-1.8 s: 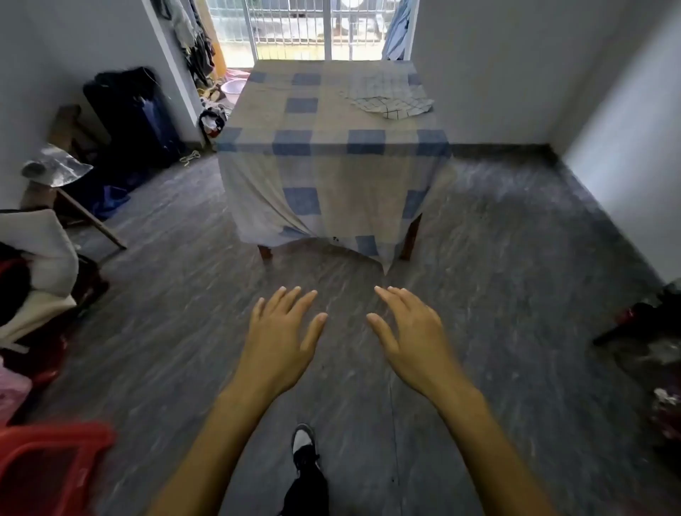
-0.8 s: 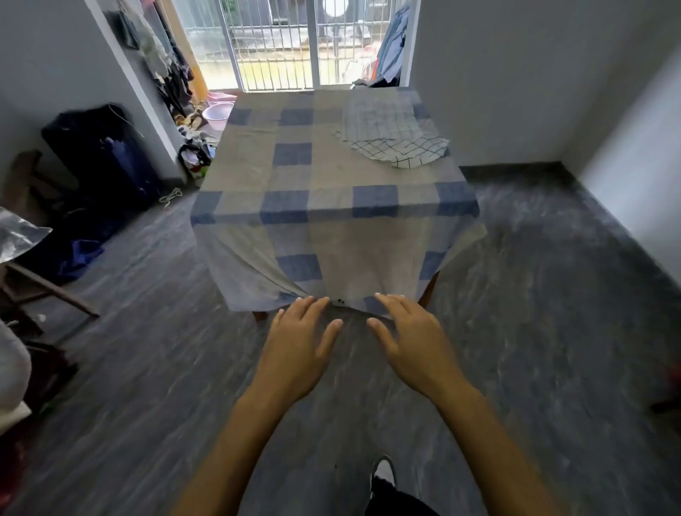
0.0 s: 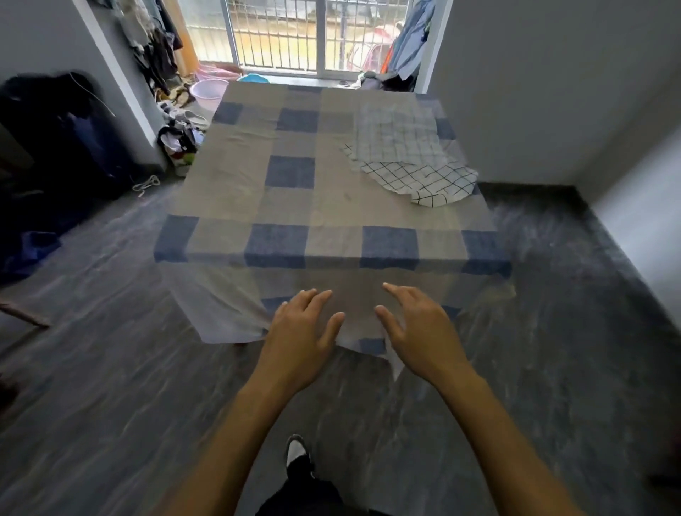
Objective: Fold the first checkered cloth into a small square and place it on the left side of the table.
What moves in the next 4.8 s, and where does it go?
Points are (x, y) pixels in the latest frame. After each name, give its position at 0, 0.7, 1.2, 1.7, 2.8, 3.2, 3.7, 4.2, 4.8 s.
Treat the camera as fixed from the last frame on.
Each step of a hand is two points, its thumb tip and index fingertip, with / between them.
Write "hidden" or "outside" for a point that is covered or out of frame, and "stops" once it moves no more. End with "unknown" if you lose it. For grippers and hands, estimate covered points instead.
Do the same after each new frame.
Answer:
white cloth with black grid: (417, 179) (417, 179) (417, 179) (417, 179) (420, 169) (410, 153) (383, 128) (345, 122) (351, 111)
left hand: (340, 312)/(328, 289) (357, 199)/(347, 191) (376, 157)/(365, 152) (379, 152)/(376, 148) (420, 168)/(426, 167) (399, 123)/(406, 117) (373, 70)/(370, 70) (308, 36)/(302, 36) (302, 3)/(296, 4)
right hand: (377, 306)/(386, 284) (379, 190)/(385, 189) (387, 151)/(390, 150) (397, 157)/(402, 162) (427, 180)/(444, 167) (432, 142)/(434, 134) (400, 82)/(404, 87) (406, 62)/(410, 66) (420, 19)/(424, 22)

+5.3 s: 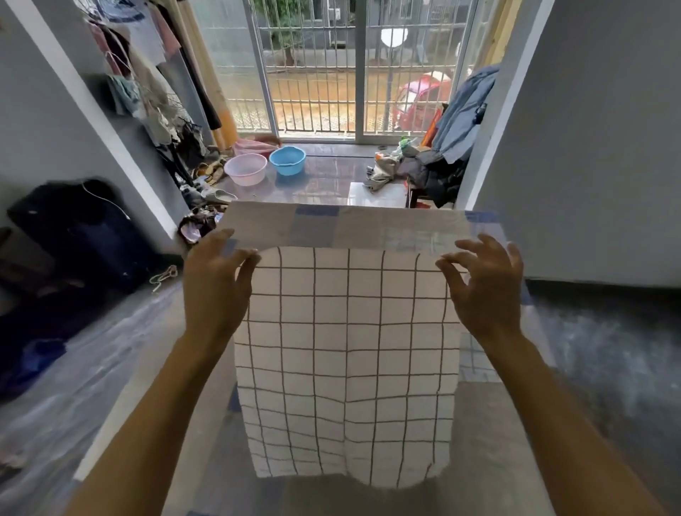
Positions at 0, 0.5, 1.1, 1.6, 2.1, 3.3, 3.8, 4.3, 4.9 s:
white cloth with black grid: (347, 367) (332, 345) (324, 361) (325, 389) (321, 407) (323, 399) (326, 406) (324, 398) (323, 391)
left hand: (253, 260)/(250, 253) (284, 245)/(282, 243) (268, 310)/(267, 307) (244, 401)/(244, 393) (234, 459)/(240, 439) (307, 357)/(307, 349) (314, 351)/(311, 354) (308, 352)/(311, 347) (312, 338)/(313, 342)
right hand: (441, 259)/(447, 256) (409, 258)/(419, 257) (398, 326)/(404, 324) (395, 405)/(398, 403) (383, 467)/(391, 462) (341, 352)/(345, 359) (343, 368)/(351, 355) (344, 351)/(341, 352) (358, 346)/(353, 354)

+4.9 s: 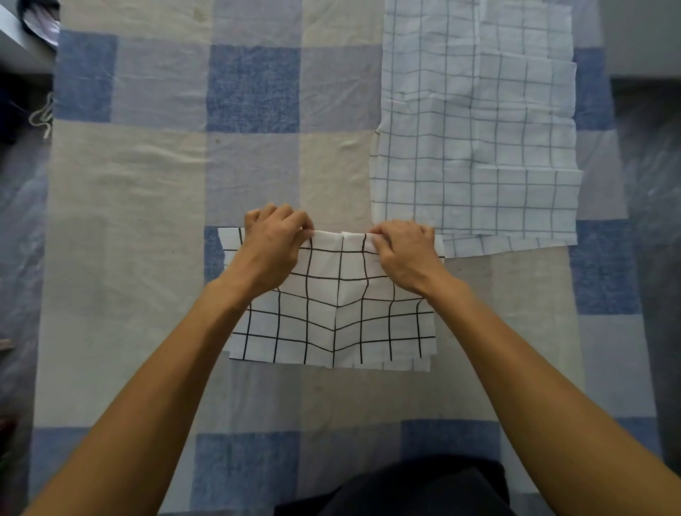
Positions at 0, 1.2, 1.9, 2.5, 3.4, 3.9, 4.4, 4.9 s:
white cloth with black grid: (336, 300) (333, 294) (339, 287) (343, 287) (338, 289) (340, 281) stops
left hand: (307, 225)/(308, 230) (337, 225)/(333, 224) (277, 204)/(272, 204) (352, 223)/(351, 221) (316, 226)/(314, 226) (323, 218)/(321, 218) (277, 201)/(274, 203) (272, 179)/(266, 172)
right hand: (377, 229)/(367, 237) (343, 221)/(342, 225) (368, 219)/(370, 226) (368, 222)/(373, 225) (351, 232)/(358, 231) (392, 230)/(398, 214) (363, 222)/(366, 224) (361, 220)/(364, 224)

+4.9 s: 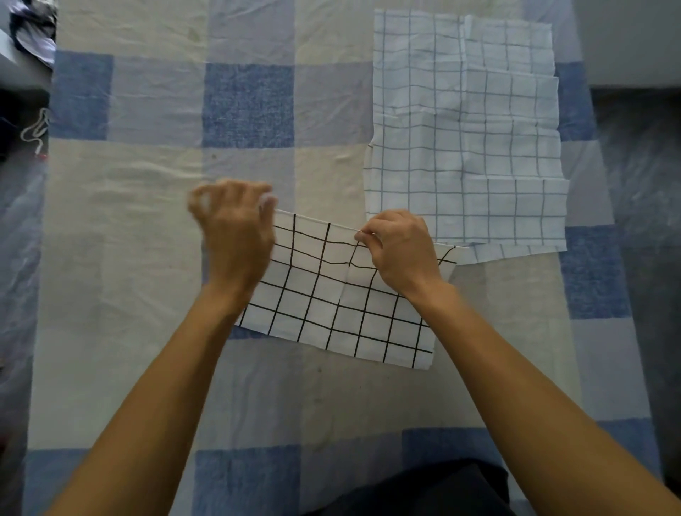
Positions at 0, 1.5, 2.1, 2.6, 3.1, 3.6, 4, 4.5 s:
white cloth with black grid: (343, 290) (402, 372) (402, 403) (434, 399) (429, 393) (448, 379) (454, 364) (486, 337)
left hand: (270, 194)/(263, 187) (356, 336)/(336, 315) (348, 406)/(338, 374) (395, 353)/(386, 324) (401, 340)/(403, 314) (396, 351)/(382, 333) (366, 346)/(358, 337) (350, 360)/(342, 342)
right hand: (357, 232)/(360, 236) (384, 327)/(378, 314) (433, 328)/(441, 306) (423, 331)/(415, 309) (422, 316)/(417, 285) (449, 311)/(450, 287) (482, 331)/(484, 290) (564, 265)/(563, 230)

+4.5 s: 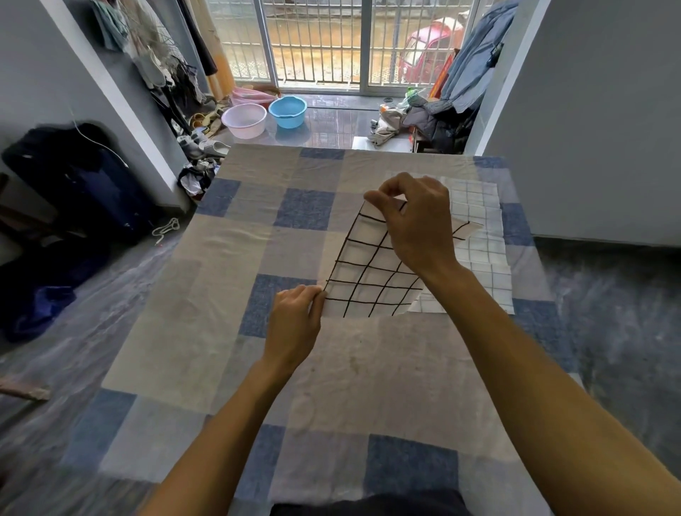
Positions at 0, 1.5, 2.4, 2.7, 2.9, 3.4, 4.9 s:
white cloth with black grid: (383, 264) (372, 269) (357, 257) (356, 259) (352, 260) (352, 268) (349, 277)
left hand: (325, 294)/(324, 293) (367, 226)/(365, 210) (343, 203)/(347, 199) (349, 205)/(350, 206) (347, 207)/(347, 207) (343, 221)/(343, 215) (332, 230)/(332, 228)
right hand: (365, 188)/(380, 193) (362, 217)/(358, 216) (362, 211)/(356, 210) (354, 202)/(349, 201) (357, 202)/(348, 202) (351, 209)/(347, 205) (338, 230)/(332, 207)

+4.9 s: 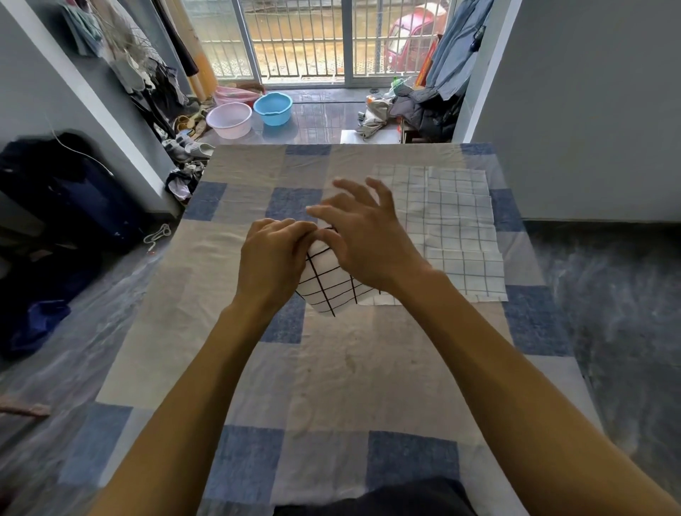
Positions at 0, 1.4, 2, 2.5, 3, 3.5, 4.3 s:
white cloth with black grid: (335, 277) (335, 271) (341, 284) (329, 276) (328, 276) (338, 255) (378, 258)
left hand: (314, 230)/(315, 228) (304, 228)/(301, 225) (286, 240)/(295, 248) (287, 248)/(293, 251) (298, 245)/(305, 251) (310, 262)/(307, 283) (275, 270)/(274, 292)
right hand: (320, 229)/(313, 206) (307, 223)/(301, 217) (305, 204)/(299, 205) (315, 200)/(310, 200) (296, 211)/(306, 215) (321, 181)/(328, 185) (344, 190)/(352, 195)

